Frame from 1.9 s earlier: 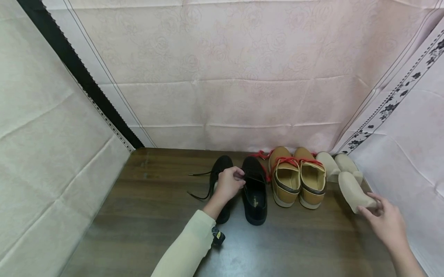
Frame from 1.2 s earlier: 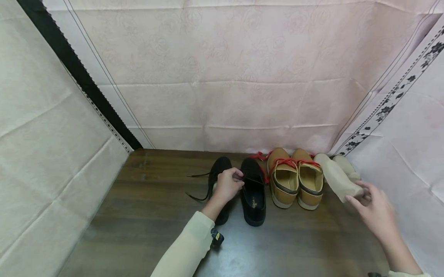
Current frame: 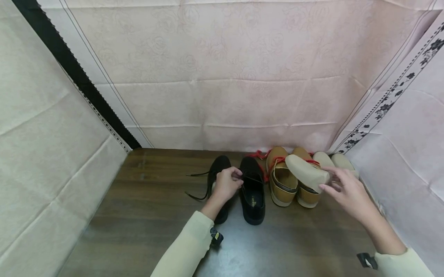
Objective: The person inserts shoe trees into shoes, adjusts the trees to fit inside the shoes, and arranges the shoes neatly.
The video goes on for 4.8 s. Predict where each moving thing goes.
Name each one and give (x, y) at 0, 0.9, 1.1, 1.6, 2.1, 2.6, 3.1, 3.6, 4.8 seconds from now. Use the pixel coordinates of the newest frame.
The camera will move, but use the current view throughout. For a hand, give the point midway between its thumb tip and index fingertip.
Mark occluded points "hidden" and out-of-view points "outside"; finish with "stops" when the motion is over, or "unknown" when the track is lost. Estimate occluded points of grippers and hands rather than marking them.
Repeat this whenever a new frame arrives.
cream foam shoe tree: (307, 173) (282, 184) (279, 185) (275, 189) (270, 194) (266, 198) (265, 197) (260, 194) (255, 192)
black lace-up shoe: (252, 190) (252, 191) (252, 190) (250, 191) (247, 192) (250, 183) (251, 182) (252, 180) (252, 190)
right hand: (318, 178) (294, 185) (290, 186) (285, 190) (281, 194) (275, 197) (271, 195) (267, 192) (261, 188)

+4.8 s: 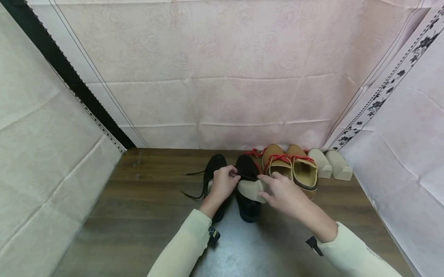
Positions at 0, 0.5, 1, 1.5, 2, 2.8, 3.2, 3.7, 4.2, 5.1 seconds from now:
right hand: (257, 186) (254, 185) (252, 183) (249, 185) stops

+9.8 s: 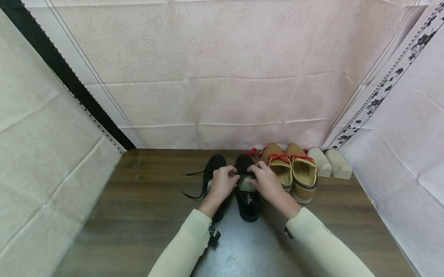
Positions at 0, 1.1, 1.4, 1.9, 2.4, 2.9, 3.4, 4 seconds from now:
cream foam shoe tree: (246, 184) (247, 183) (247, 183) (247, 183) (247, 183) (239, 184) (237, 182) (228, 181)
black lace-up shoe: (247, 189) (247, 188) (247, 188) (247, 188) (247, 188) (239, 188) (237, 187) (228, 185)
left hand: (238, 175) (223, 170) (212, 172) (205, 182) (205, 185) (206, 185) (207, 185) (197, 184)
right hand: (246, 176) (251, 179) (254, 183) (255, 185) (255, 185) (246, 185) (243, 185) (234, 183)

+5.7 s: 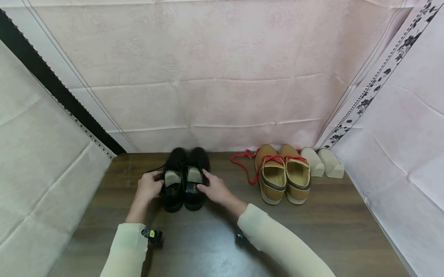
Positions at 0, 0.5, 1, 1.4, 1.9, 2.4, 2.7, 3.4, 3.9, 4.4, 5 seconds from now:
left hand: (162, 176) (159, 174) (158, 174) (159, 169) (168, 164) (184, 163) (193, 165) (219, 173) (227, 176) stops
right hand: (198, 176) (196, 176) (196, 176) (204, 174) (211, 172) (230, 170) (244, 173) (276, 172) (285, 172) (283, 173) (278, 175)

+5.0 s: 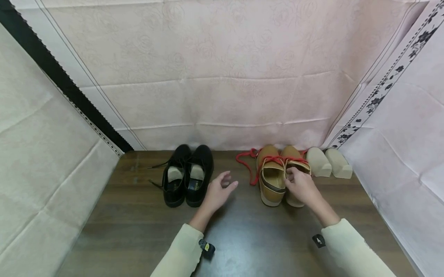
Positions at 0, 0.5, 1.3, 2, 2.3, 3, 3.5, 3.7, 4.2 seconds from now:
tan boat shoe with red laces: (271, 175) (261, 179) (245, 185) (242, 186) (243, 186) (240, 188) (238, 188) stops
tan boat shoe with red laces: (296, 170) (285, 173) (271, 178) (268, 179) (268, 179) (265, 181) (264, 184) stops
left hand: (232, 176) (230, 177) (228, 178) (232, 177) (234, 174) (230, 175) (228, 175) (226, 174) (223, 174)
right hand: (284, 175) (273, 179) (257, 185) (254, 186) (254, 187) (251, 189) (254, 186) (260, 182) (281, 173)

